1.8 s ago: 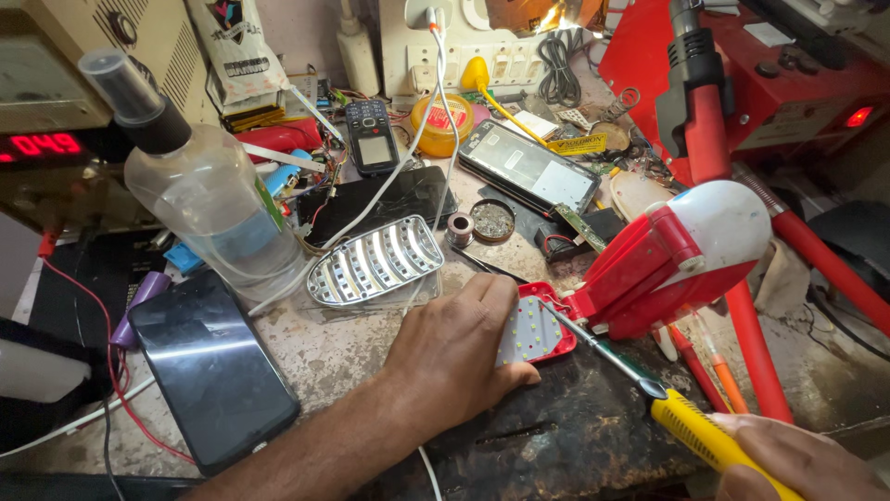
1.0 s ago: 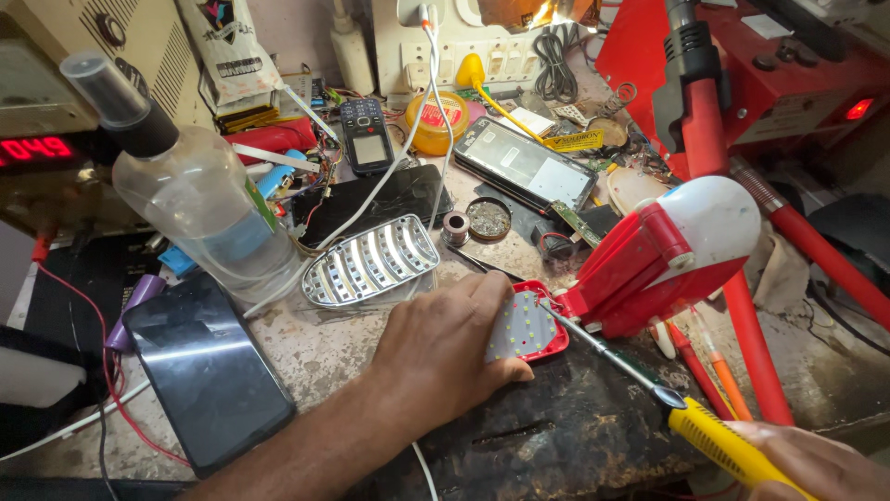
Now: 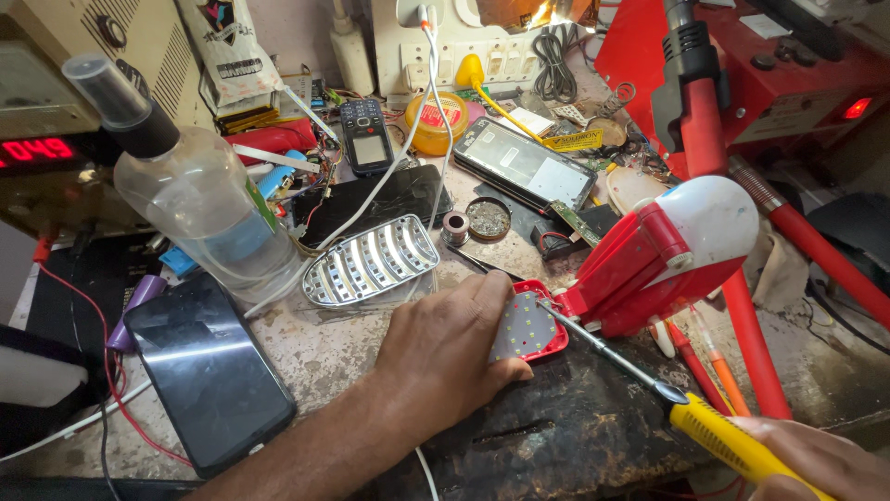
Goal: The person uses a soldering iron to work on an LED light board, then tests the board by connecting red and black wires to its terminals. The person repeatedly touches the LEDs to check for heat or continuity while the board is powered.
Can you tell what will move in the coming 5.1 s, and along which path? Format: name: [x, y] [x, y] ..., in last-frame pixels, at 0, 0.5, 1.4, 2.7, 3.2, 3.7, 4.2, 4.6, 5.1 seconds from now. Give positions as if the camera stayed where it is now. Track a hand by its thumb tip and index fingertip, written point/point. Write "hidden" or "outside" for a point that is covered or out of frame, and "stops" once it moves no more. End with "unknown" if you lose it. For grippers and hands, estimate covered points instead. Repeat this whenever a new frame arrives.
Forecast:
yellow soldering iron: [697, 417] [676, 409] [622, 10] [422, 11] stops
white LED board: [520, 327] [497, 319] [281, 185] [283, 116] [261, 96] [286, 169] [254, 187] [266, 186] [274, 232]
red and white folding lamp: [651, 263] [651, 263] [651, 263] [651, 263] [651, 263] [651, 263] [463, 144] [487, 158] [526, 137]
left hand: [528, 379]/[493, 304] [509, 371]/[471, 295] [313, 214]/[271, 156] [306, 154]/[261, 80] [283, 147]/[256, 54] [260, 143]/[256, 112] [250, 143]/[271, 128] [258, 142]/[277, 130] [280, 199]/[303, 178]
right hand: [750, 469]/[733, 429] [736, 459]/[721, 412] [622, 95]/[617, 81] outside/[485, 49] [317, 187]/[366, 111] [324, 202]/[348, 165] [328, 234]/[327, 163] [437, 153]/[498, 84] [511, 133]/[537, 78]

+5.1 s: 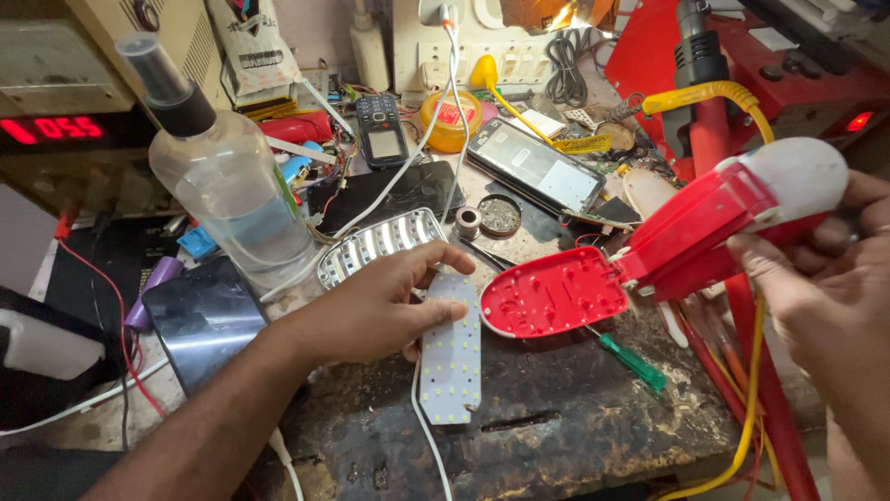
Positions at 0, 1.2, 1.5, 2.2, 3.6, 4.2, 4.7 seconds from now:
white LED board: [451, 347] [467, 347] [490, 304] [508, 264] [521, 260] [520, 260] [530, 262]
red and white folding lamp: [716, 223] [690, 223] stops
left hand: [463, 311]/[474, 276] [466, 314]/[473, 283] [476, 274]/[478, 235] [502, 281]/[449, 197] [514, 292]/[485, 193] [513, 280]/[489, 199] [514, 288]/[506, 190]
right hand: [747, 240]/[802, 182] [620, 311]/[734, 292] [532, 353]/[520, 303] [564, 320]/[557, 277] [579, 326]/[569, 288] [577, 322]/[598, 313] [587, 323]/[636, 290]

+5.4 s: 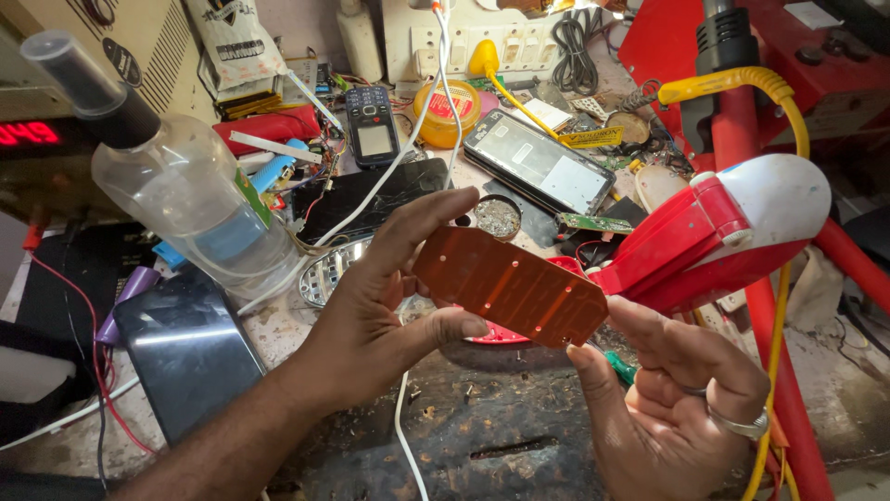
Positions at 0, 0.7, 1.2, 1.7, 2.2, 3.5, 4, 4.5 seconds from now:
white LED board: [510, 287] [490, 241] [464, 199] [469, 164] [463, 101] [443, 208] [456, 222] [480, 264]
left hand: [482, 332]/[468, 199] [466, 297]/[419, 177] [447, 259]/[385, 160] [439, 215]/[395, 139] [442, 162]/[392, 90] [442, 229]/[444, 199] [454, 247]/[418, 180] [481, 287]/[450, 212]
right hand: [580, 353]/[673, 334] [590, 289]/[687, 256] [563, 221]/[626, 177] [560, 206]/[610, 145] [537, 219]/[551, 224] [530, 247]/[511, 220] [517, 267]/[518, 232] [569, 303]/[569, 283]

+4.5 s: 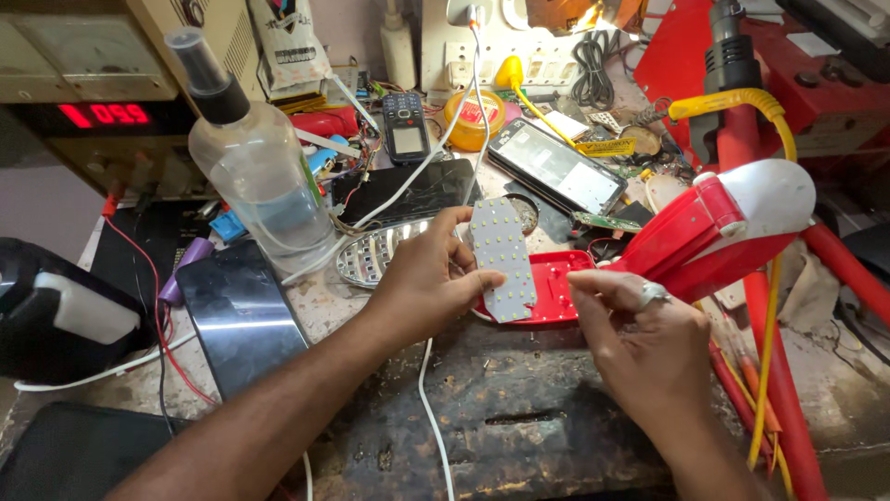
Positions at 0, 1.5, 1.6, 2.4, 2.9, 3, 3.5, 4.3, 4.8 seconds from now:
red test wire: [160, 337] [160, 337] [296, 493] [608, 405] [486, 450] [484, 461] [617, 421] [634, 400] [637, 394]
black test wire: [161, 387] [161, 387] outside [587, 380] [588, 351] [588, 345] [589, 313] [627, 420] [631, 374]
left hand: [502, 279]/[477, 213] [407, 406]/[406, 380] [428, 406]/[422, 375] [470, 348]/[484, 345] [445, 397]/[488, 354] [459, 427]/[533, 399] [546, 331]/[547, 282] [543, 308]/[539, 298] [530, 291]/[527, 275]
right hand: [580, 295]/[581, 278] [457, 495]/[448, 476] outside/[465, 491] [669, 486]/[656, 467] [711, 429]/[693, 401] [681, 418]/[665, 397] [601, 372]/[596, 348] [564, 306]/[557, 285] [572, 313]/[571, 294]

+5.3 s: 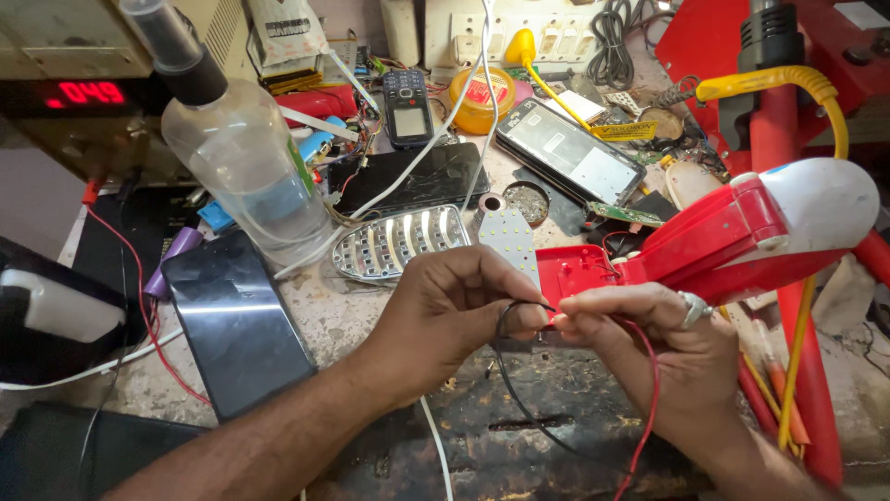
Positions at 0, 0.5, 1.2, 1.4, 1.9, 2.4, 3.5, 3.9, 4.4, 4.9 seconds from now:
red test wire: [655, 397] [627, 390] [642, 396] [616, 396] [642, 404] [666, 405] [684, 400] [678, 404] [684, 399] [685, 402]
black test wire: [517, 401] [495, 399] [492, 401] [488, 415] [488, 441] [487, 450] [482, 453] [474, 448] stops
left hand: [526, 312]/[526, 300] [547, 328]/[538, 314] [539, 325]/[546, 317] [537, 311]/[549, 331] [544, 328]/[544, 332] [523, 319]/[524, 317] [568, 348]/[571, 327] [564, 345]/[566, 331] [568, 344]/[559, 336] [559, 339]/[553, 333]
right hand: [585, 326]/[587, 306] [577, 323]/[583, 309] [572, 329]/[576, 314] [572, 326]/[577, 311] [569, 329]/[573, 315] [600, 324]/[609, 316] [600, 343]/[592, 326] [592, 348]/[582, 328] [587, 346]/[580, 329] [584, 344]/[579, 329]

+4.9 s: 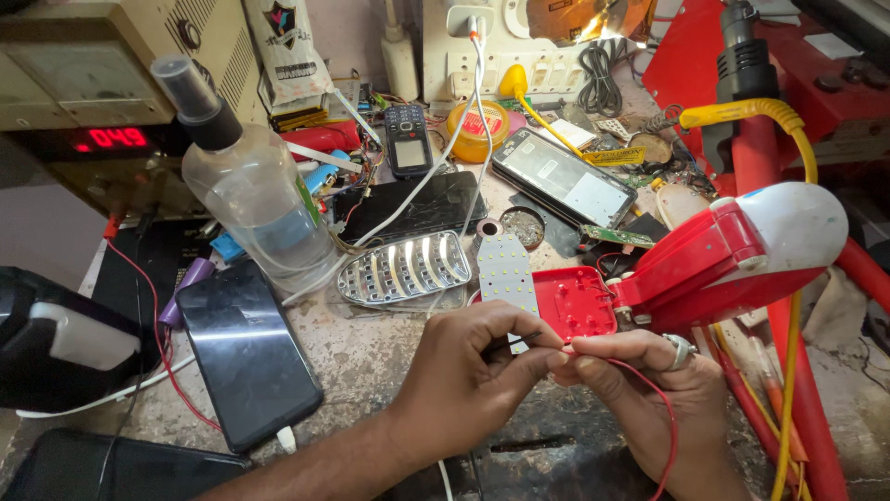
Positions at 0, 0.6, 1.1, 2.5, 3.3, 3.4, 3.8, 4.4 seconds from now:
red test wire: [672, 415] [663, 409] [642, 409] [639, 404] [675, 412] [661, 414] [650, 422] [642, 423]
left hand: [558, 358]/[552, 352] [534, 342]/[545, 357] [529, 339]/[537, 354] [529, 331]/[538, 352] [497, 336]/[509, 327] [495, 340]/[509, 328] [515, 333]/[512, 331] [504, 337]/[511, 334]
right hand: [584, 362]/[579, 347] [583, 342]/[587, 324] [565, 340]/[567, 324] [567, 339]/[565, 322] [606, 331]/[609, 316] [600, 337]/[604, 320] [593, 339]/[593, 324] [589, 338]/[590, 324]

